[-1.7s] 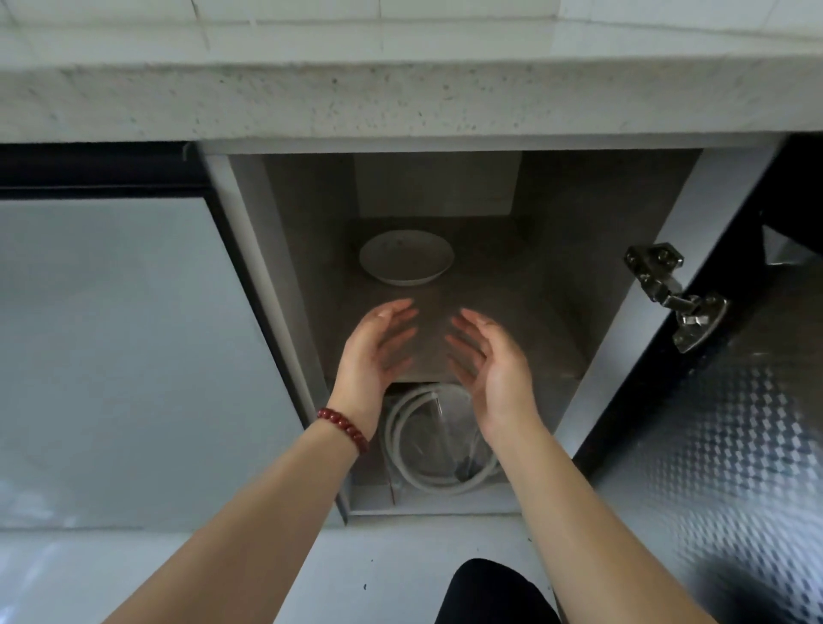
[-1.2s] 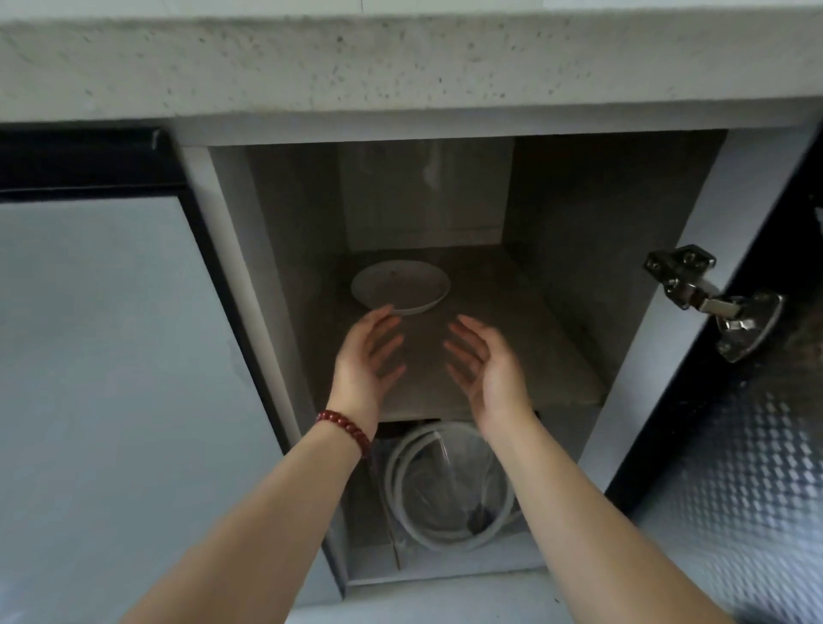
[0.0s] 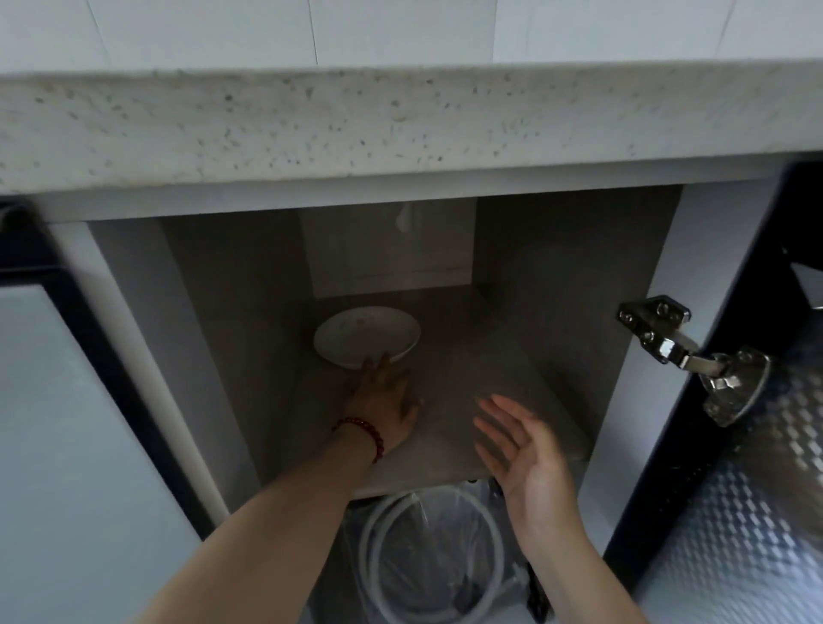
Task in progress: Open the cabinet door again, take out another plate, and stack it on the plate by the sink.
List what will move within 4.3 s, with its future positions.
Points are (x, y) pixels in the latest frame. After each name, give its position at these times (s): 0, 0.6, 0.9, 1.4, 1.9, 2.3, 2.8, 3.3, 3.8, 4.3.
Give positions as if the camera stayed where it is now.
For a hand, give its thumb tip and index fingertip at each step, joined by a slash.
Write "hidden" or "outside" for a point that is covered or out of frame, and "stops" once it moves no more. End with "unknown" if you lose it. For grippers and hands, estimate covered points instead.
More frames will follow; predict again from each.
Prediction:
white plate with pink flower pattern: (366, 336) (370, 343) (376, 359) (390, 371) (402, 394) (404, 400) (412, 411) (415, 418) (415, 419) (424, 431)
left hand: (417, 401)/(409, 366) (431, 403)/(412, 373) (465, 424)/(437, 389) (459, 443)/(440, 398) (480, 479)/(464, 425) (477, 485)/(458, 436) (433, 452)/(412, 406) (483, 509)/(462, 448) (383, 416)/(362, 389) (292, 408)/(340, 420)
right hand: (521, 413)/(491, 395) (541, 428)/(510, 408) (531, 419)/(499, 400) (537, 413)/(509, 397) (530, 414)/(502, 396) (535, 412)/(509, 393) (524, 412)/(501, 395) (529, 415)/(506, 398) (507, 420)/(486, 401) (512, 419)/(494, 409)

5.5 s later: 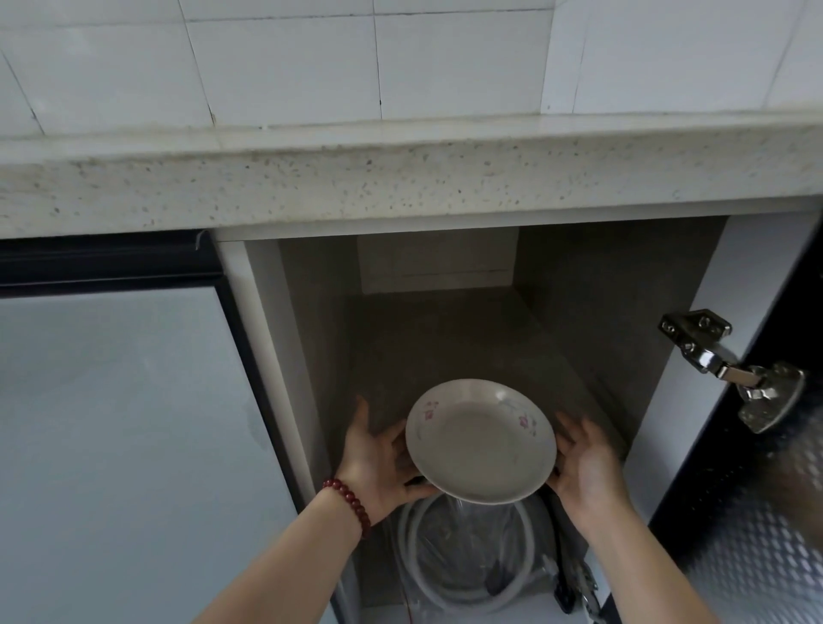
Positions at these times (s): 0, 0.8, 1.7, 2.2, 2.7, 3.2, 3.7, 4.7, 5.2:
white plate with pink flower pattern: (481, 440) (558, 448) hidden hidden hidden hidden hidden hidden hidden
left hand: (366, 392)/(428, 416) (319, 334)/(429, 409) unknown
right hand: (579, 416)/(555, 405) (770, 378)/(695, 397) unknown

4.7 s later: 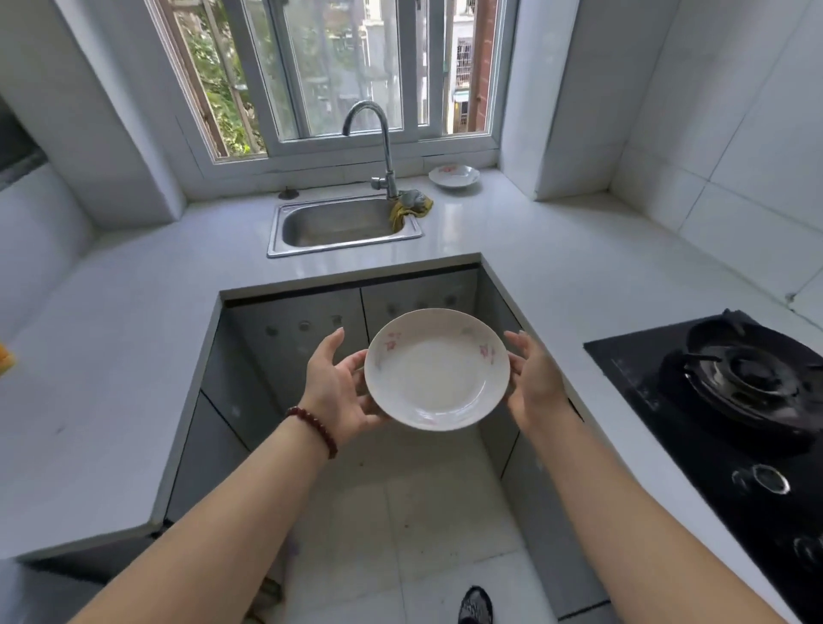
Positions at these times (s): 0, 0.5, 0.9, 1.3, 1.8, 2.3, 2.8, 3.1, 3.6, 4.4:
white plate with pink flower pattern: (437, 368) (453, 230) (448, 195) (445, 163) (453, 148) (457, 157) (455, 163) (455, 164) (455, 166) (455, 158)
left hand: (348, 333)/(383, 353) (399, 207)/(416, 228) (405, 174)/(419, 194) (412, 146)/(426, 162) (426, 136)/(437, 148) (433, 144)/(440, 152) (433, 150)/(439, 156) (434, 152)/(440, 159) (428, 151)/(437, 166) (429, 141)/(434, 159)
right hand: (513, 335)/(497, 335) (499, 214)/(486, 222) (484, 180)/(477, 181) (475, 151)/(468, 164) (481, 140)/(473, 146) (481, 147)/(480, 163) (480, 155)/(486, 162) (480, 155)/(485, 163) (483, 155)/(484, 162) (487, 149)/(483, 158)

